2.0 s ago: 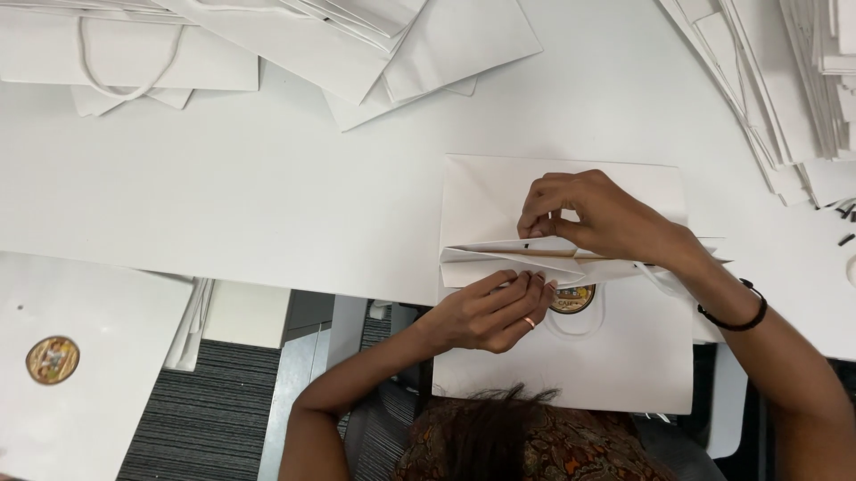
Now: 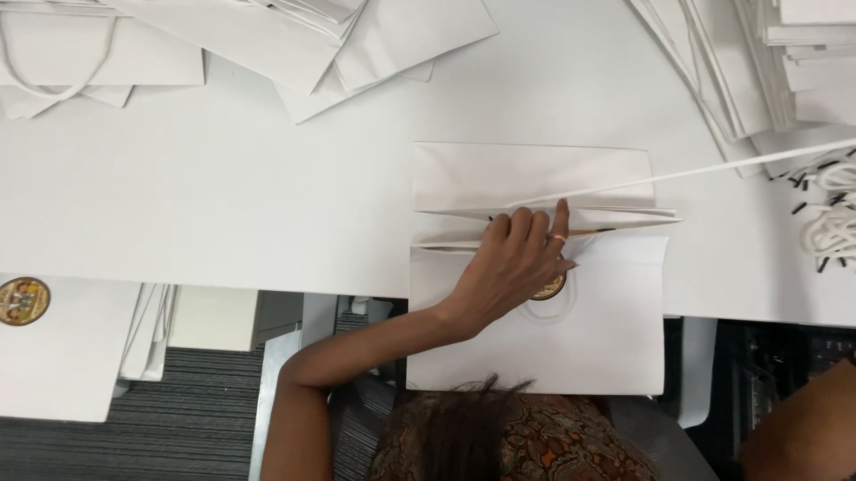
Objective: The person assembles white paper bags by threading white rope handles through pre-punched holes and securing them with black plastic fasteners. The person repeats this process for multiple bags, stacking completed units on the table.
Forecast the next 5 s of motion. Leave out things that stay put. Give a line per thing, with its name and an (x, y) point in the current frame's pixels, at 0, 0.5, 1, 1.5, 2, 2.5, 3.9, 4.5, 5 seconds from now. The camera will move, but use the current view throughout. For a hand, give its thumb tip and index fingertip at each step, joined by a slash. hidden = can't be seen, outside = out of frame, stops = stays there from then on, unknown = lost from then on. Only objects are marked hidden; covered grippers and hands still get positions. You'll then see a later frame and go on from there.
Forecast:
white paper bag with logo: (538, 274) (550, 271) (546, 276) (553, 275) (547, 281) (541, 281) (543, 289) (613, 299) (520, 191)
white rope handle: hidden (618, 167) (598, 177) (588, 207) (586, 219) (595, 214) (614, 213) (712, 214) (611, 57)
left hand: (559, 253)/(559, 203) (570, 255)/(558, 202) (566, 249)/(548, 209) (531, 294)/(566, 266) (538, 291)/(570, 266) (544, 291)/(570, 268) (546, 281)/(577, 262) (507, 246)/(451, 183) (407, 215)/(411, 253)

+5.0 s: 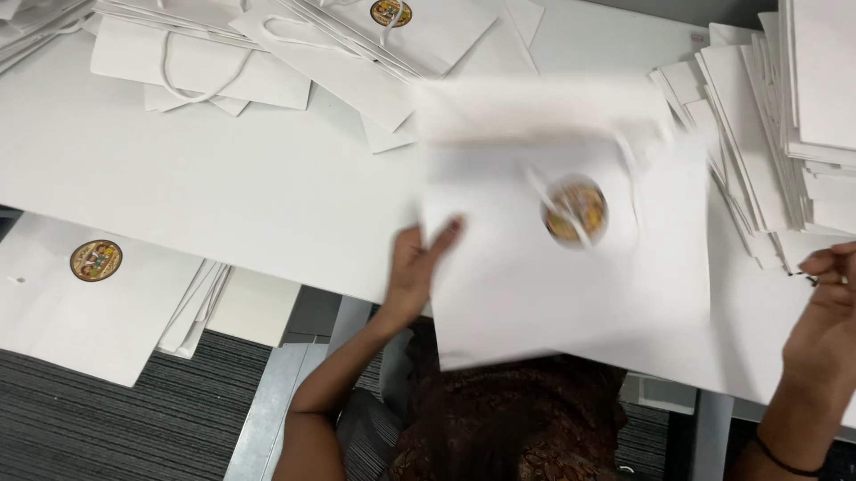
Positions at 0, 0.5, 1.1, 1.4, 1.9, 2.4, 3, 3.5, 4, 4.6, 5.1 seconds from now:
white paper bag with logo: (562, 220) (344, 45) stops
white rope handle: (642, 140) (314, 84) stops
white paper bag with logo: (825, 73) (825, 73) (825, 73) outside (682, 231) (557, 280) (560, 275) (550, 278) (557, 281) stops
white rope handle: hidden hidden hidden hidden hidden hidden (650, 258) (620, 260) (611, 241) (539, 332) (533, 348)
left hand: (454, 227)/(448, 263) (475, 257)/(478, 281) (443, 420)/(438, 409) (479, 398)/(479, 401) (498, 387)/(499, 389) (513, 249)/(508, 213) (516, 253)/(516, 219) (492, 230)/(489, 225) (490, 238)/(487, 233) (502, 270)/(507, 249) (496, 280)/(502, 250)
right hand: (854, 264)/(824, 270) (730, 273)/(721, 279) (776, 151)/(831, 113) (773, 140)/(803, 128) (707, 375)/(685, 340) (851, 288)/(841, 259) (693, 257)/(693, 253) (661, 247)/(661, 235) (611, 313)/(570, 298) (514, 281)/(522, 275) (514, 286)/(525, 287)

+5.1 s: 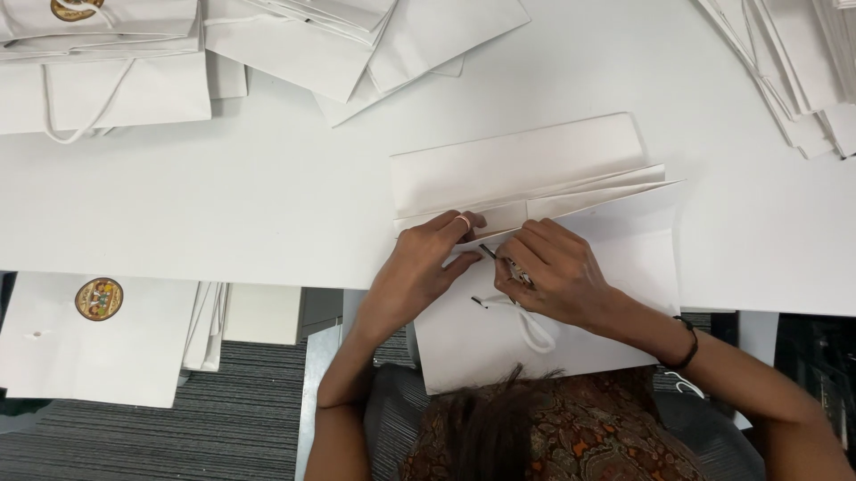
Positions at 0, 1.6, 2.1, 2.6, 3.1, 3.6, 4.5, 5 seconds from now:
white rope handle: (532, 327) (571, 282) (618, 304) (655, 322) (558, 303) (573, 293) (588, 273) (566, 296)
left hand: (479, 258)/(479, 225) (484, 240)/(474, 240) (493, 242)/(471, 230) (497, 233)/(475, 224) (502, 234)/(480, 231) (514, 259)/(492, 257) (514, 264)/(493, 261) (510, 255)/(491, 252)
right hand: (502, 260)/(512, 261) (675, 308)/(646, 299) unknown

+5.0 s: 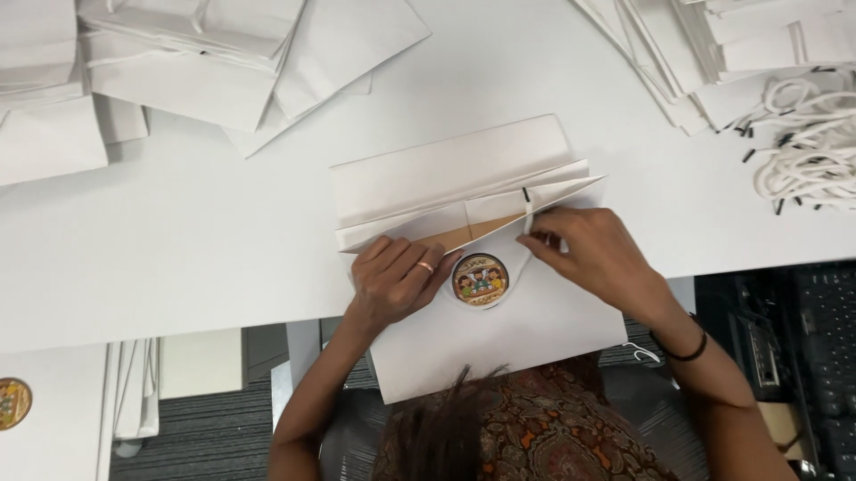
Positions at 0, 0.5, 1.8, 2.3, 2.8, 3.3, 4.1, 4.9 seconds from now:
white rope handle: (514, 283) (530, 245) (542, 254) hidden hidden hidden (564, 251) (567, 264)
white rope handle: hidden hidden (561, 163) (557, 164) (558, 165) (567, 173) (619, 157) (503, 186)
left hand: (456, 252)/(437, 252) (439, 226)/(431, 208) (464, 302)/(462, 285) (464, 304)/(464, 287) (466, 299)/(465, 286) (465, 296)/(467, 280) (498, 271)/(488, 222) (493, 294)/(509, 260)
right hand: (531, 247)/(540, 241) (766, 160)/(755, 143) (449, 236)/(434, 241) (455, 259)/(427, 249) (428, 258)/(436, 238) (460, 251)/(451, 226) (719, 61)/(711, 112) (568, 184)/(537, 182)

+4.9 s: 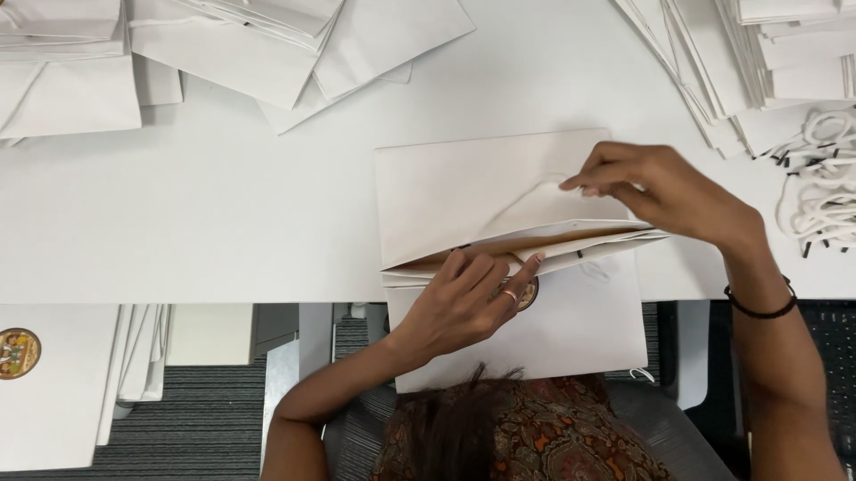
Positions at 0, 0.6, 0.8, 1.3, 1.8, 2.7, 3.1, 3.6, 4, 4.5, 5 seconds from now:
white paper bag with logo: (514, 261) (503, 264) (505, 263) (505, 265) (503, 267) (498, 273) (497, 277) (497, 277) (535, 282) (573, 278) (219, 58)
white rope handle: (593, 271) (587, 271) (589, 272) (588, 274) (587, 273) (565, 267) (538, 268) (523, 277) (561, 289) (614, 313) (171, 23)
white rope handle: (535, 187) (536, 181) (538, 179) (532, 186) (531, 186) (547, 197) (539, 235) (538, 241) (666, 214) (766, 272) (375, 156)
left hand: (514, 293)/(537, 260) (501, 280)/(532, 256) (503, 282)/(532, 255) (509, 286)/(532, 255) (503, 274)/(534, 249) (499, 266)/(518, 231) (469, 257)/(476, 223) (416, 236)/(420, 208) (431, 236)/(390, 166) (484, 280)/(472, 247) (267, 170)/(323, 158)
right hand: (601, 192)/(570, 187) (607, 225)/(564, 215) (601, 226)/(565, 220) (593, 238)/(568, 231) (596, 212)/(583, 211) (653, 177)/(644, 169) (600, 189)/(579, 177) (609, 220)/(592, 208) (745, 173)/(732, 195) (851, 234)/(793, 246) (751, 199)/(738, 187)

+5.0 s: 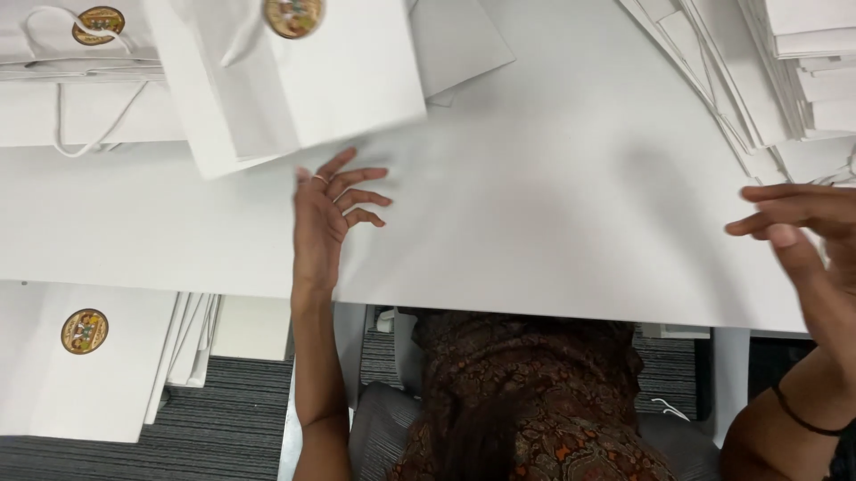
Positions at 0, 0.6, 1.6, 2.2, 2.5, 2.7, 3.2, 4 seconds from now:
white paper bag with logo: (288, 67) (165, 37) stops
white rope handle: (243, 37) hidden outside outside outside outside hidden hidden
white rope handle: (429, 156) (111, 56) stops
white paper bag with logo: (816, 16) (816, 16) (732, 87) (531, 190) (545, 217) (563, 228) (577, 246) (562, 247)
white rope handle: hidden hidden hidden hidden (832, 252) (846, 258) (796, 256) (641, 251)
left hand: (315, 170)/(365, 161) (482, 230)/(476, 213) (478, 221)/(465, 203) (534, 290)/(501, 212) (517, 295)/(513, 215) (478, 270)/(493, 198) (472, 274)/(523, 216) (502, 250)/(504, 215)
right hand: (786, 215)/(772, 202) (734, 147)/(741, 129) (697, 173)/(721, 168) (828, 213)/(849, 218) (797, 222)/(827, 239) (818, 221)/(836, 248) (754, 199)/(754, 215) (541, 252)/(540, 242)

